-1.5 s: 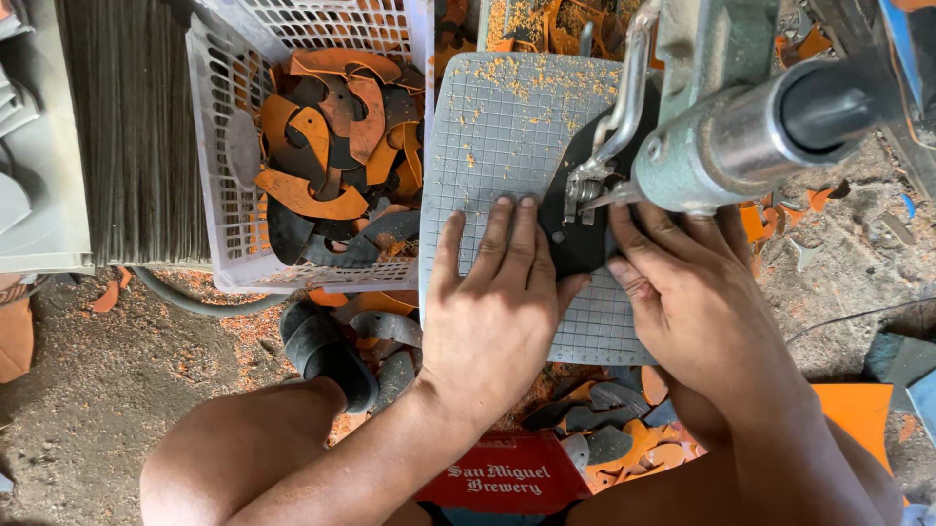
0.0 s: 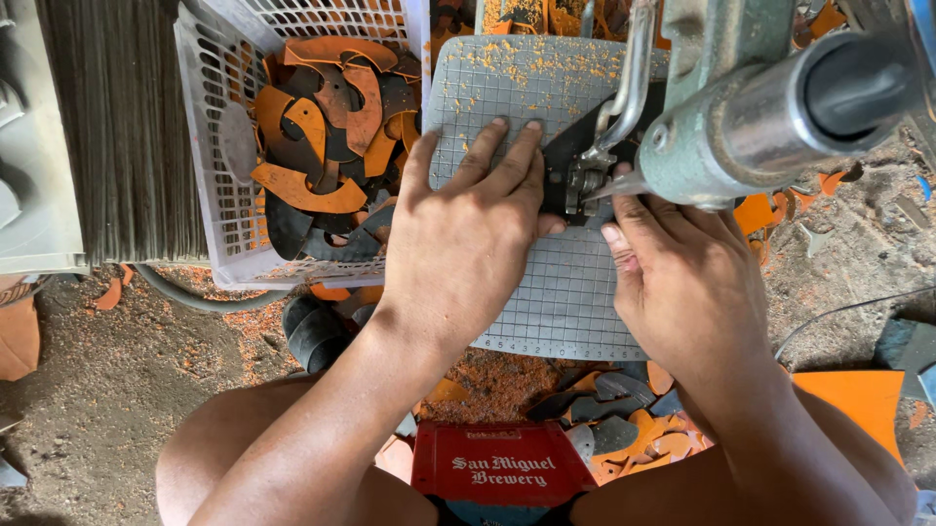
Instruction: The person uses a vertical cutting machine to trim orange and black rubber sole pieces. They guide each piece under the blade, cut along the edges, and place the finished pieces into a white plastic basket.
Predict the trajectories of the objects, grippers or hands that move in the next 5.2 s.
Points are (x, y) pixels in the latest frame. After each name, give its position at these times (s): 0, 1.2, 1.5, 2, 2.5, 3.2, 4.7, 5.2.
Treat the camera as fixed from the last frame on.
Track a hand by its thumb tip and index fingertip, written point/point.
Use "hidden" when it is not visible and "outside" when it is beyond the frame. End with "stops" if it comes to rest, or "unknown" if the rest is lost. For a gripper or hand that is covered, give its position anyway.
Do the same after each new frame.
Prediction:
black curved rubber sole piece: (578, 146) (570, 84) (502, 85) (283, 234) stops
black and orange rubber sole piece: hidden hidden hidden hidden hidden (563, 329) (562, 228) (570, 229)
left hand: (553, 229)/(533, 165) (541, 155)/(569, 104) (421, 131)/(401, 86) (200, 203)/(161, 188) (239, 223)/(197, 200) (340, 232)/(316, 203) (504, 250)/(499, 193) (518, 270)/(500, 221)
right hand: (613, 237)/(618, 184) (607, 210)/(610, 174) (677, 209)/(697, 183) (568, 289)/(575, 268) (386, 370)/(398, 352) (645, 374)/(616, 355) (637, 282)/(626, 264) (649, 244)/(662, 213)

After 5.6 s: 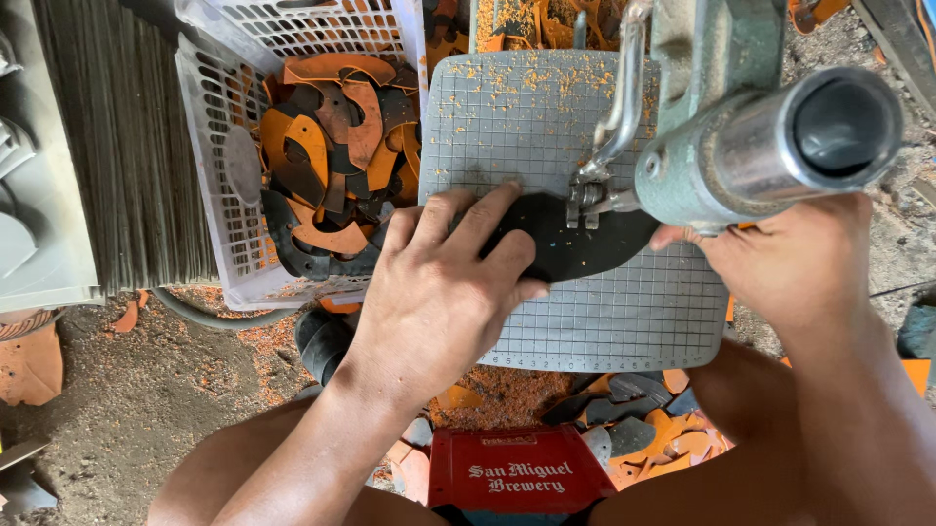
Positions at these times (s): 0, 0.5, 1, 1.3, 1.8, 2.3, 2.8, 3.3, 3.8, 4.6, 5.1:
black and orange rubber sole piece: (573, 241) (572, 240) (582, 237) (580, 240) (572, 230) (572, 219) (570, 202) (565, 193) (564, 189) (557, 165) (549, 162)
left hand: (541, 293)/(514, 258) (562, 293)/(539, 268) (581, 289)/(557, 261) (541, 323)/(527, 248) (534, 326)/(507, 290) (565, 326)/(530, 281) (594, 317)/(546, 286) (615, 305)/(561, 289) (531, 328)/(524, 242) (547, 320)/(536, 250) (552, 312)/(541, 249)
right hand: (669, 200)/(671, 195) (709, 160)/(736, 138) (716, 120)/(732, 107) (658, 221)/(670, 190) (607, 254)/(630, 216) (612, 232)/(625, 197) (614, 211)/(615, 170) (630, 193)/(630, 142) (568, 317)/(613, 279) (597, 290)/(622, 251) (618, 272)/(618, 242)

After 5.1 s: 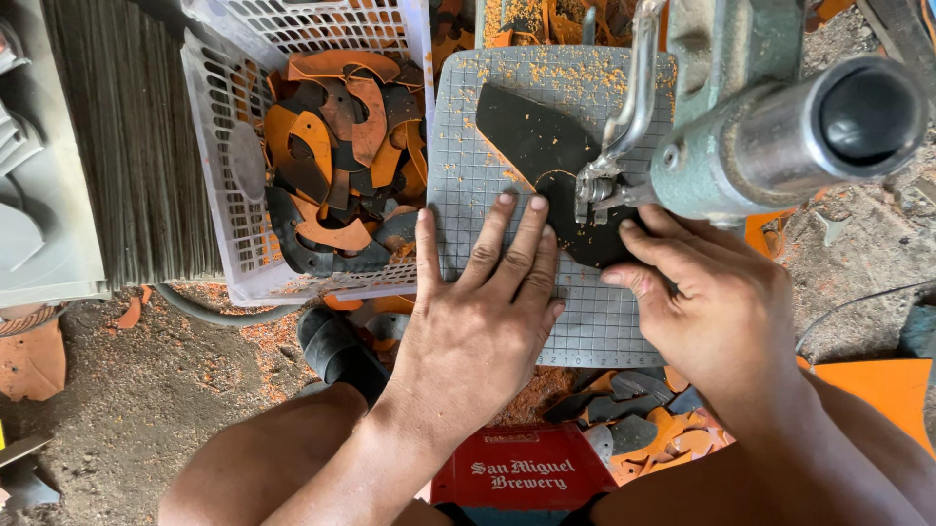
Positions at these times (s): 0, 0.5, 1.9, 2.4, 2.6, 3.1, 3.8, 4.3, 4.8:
black and orange rubber sole piece: (556, 158) (543, 145) (525, 135) (518, 132) (506, 96) (326, 106) (334, 125) stops
left hand: (558, 307)/(547, 244) (558, 294)/(548, 236) (555, 264)/(547, 214) (548, 254)/(544, 205) (528, 226)/(534, 179) (302, 161)/(175, 53) (284, 257)/(233, 215) (287, 249)/(230, 203) (426, 258)/(414, 219)
right hand: (624, 268)/(624, 238) (636, 245)/(630, 209) (635, 195)/(648, 153) (645, 167)/(649, 149) (642, 132)/(642, 90) (779, 55)/(808, 0) (391, 324)/(418, 300) (487, 386)/(457, 364) (683, 345)/(648, 317)

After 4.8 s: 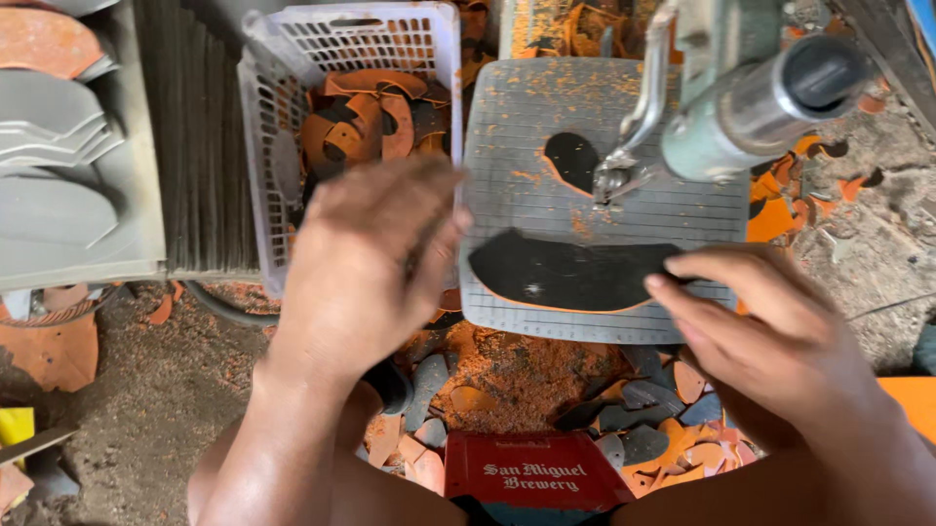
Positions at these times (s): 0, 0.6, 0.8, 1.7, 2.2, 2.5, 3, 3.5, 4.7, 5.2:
black and orange rubber sole piece: (573, 275) (591, 237) (590, 236) (588, 232) (591, 229) (596, 227) (599, 226) (610, 225) (600, 204) (598, 191)
left hand: (467, 227)/(458, 194) (533, 265)/(535, 210) (540, 254)/(537, 206) (545, 249)/(539, 208) (565, 258)/(540, 224) (576, 261)/(546, 227) (599, 264)/(570, 224) (582, 297)/(567, 237) (598, 301)/(579, 272) (613, 294)/(592, 269)
right hand: (693, 320)/(660, 291) (662, 295)/(644, 270) (660, 291)/(645, 266) (665, 274)/(652, 256) (691, 238)/(677, 220) (687, 216)/(692, 191) (713, 161)/(723, 134) (692, 181)/(700, 156) (639, 227)/(642, 192) (639, 215)/(640, 180)

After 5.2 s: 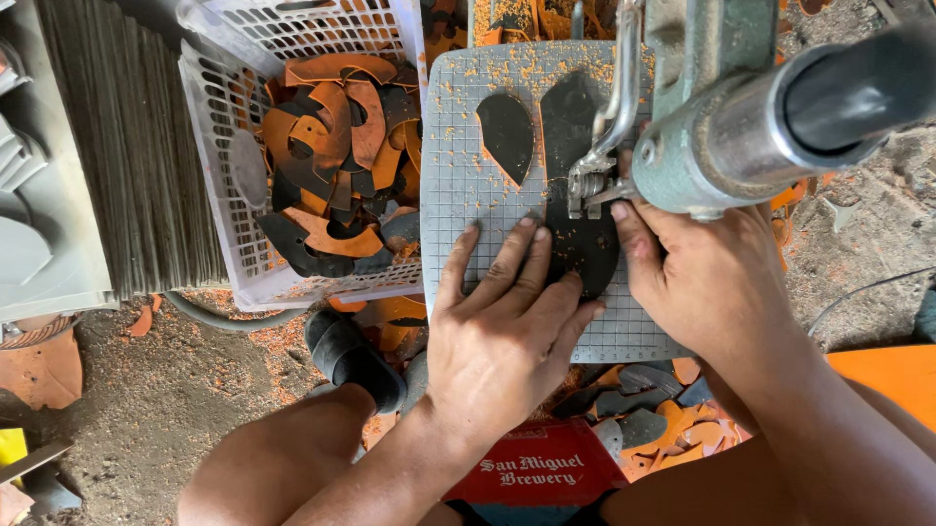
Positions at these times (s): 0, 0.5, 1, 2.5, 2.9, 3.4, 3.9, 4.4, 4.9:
black and orange rubber sole piece: (573, 193) (568, 183) (571, 176) (553, 148) (544, 145) (533, 139) (522, 136) (513, 134) (501, 97)
left hand: (593, 309)/(569, 282) (610, 305)/(576, 267) (496, 205)/(517, 146) (494, 258)/(529, 198) (492, 260)/(532, 202) (487, 261)/(528, 201) (482, 261)/(531, 198) (483, 265)/(524, 202) (460, 215)/(500, 160)
right hand: (621, 216)/(620, 177) (622, 210)/(630, 168) (557, 304)/(607, 269) (613, 260)/(620, 221) (618, 242)/(621, 203) (619, 228)/(627, 169) (628, 202)/(639, 157) (633, 177)/(642, 150) (633, 142)/(637, 121)

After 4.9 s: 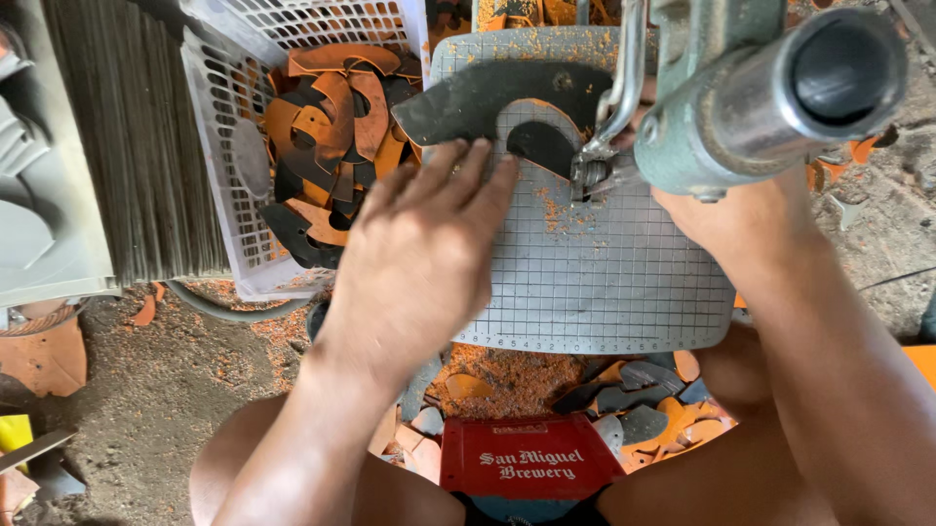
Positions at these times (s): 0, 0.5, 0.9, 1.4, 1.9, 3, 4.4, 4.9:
black and orange rubber sole piece: (505, 88) (272, 91) (290, 133) stops
black and orange rubber sole piece: hidden hidden hidden hidden (670, 416) (598, 290) (562, 233) (567, 224)
left hand: (460, 201)/(501, 145) (284, 145)/(203, 63) (242, 235)/(193, 194) (240, 270)/(191, 226) (342, 264)/(299, 216) (521, 332)/(517, 272) (507, 252)/(502, 178) (518, 264)/(504, 190)

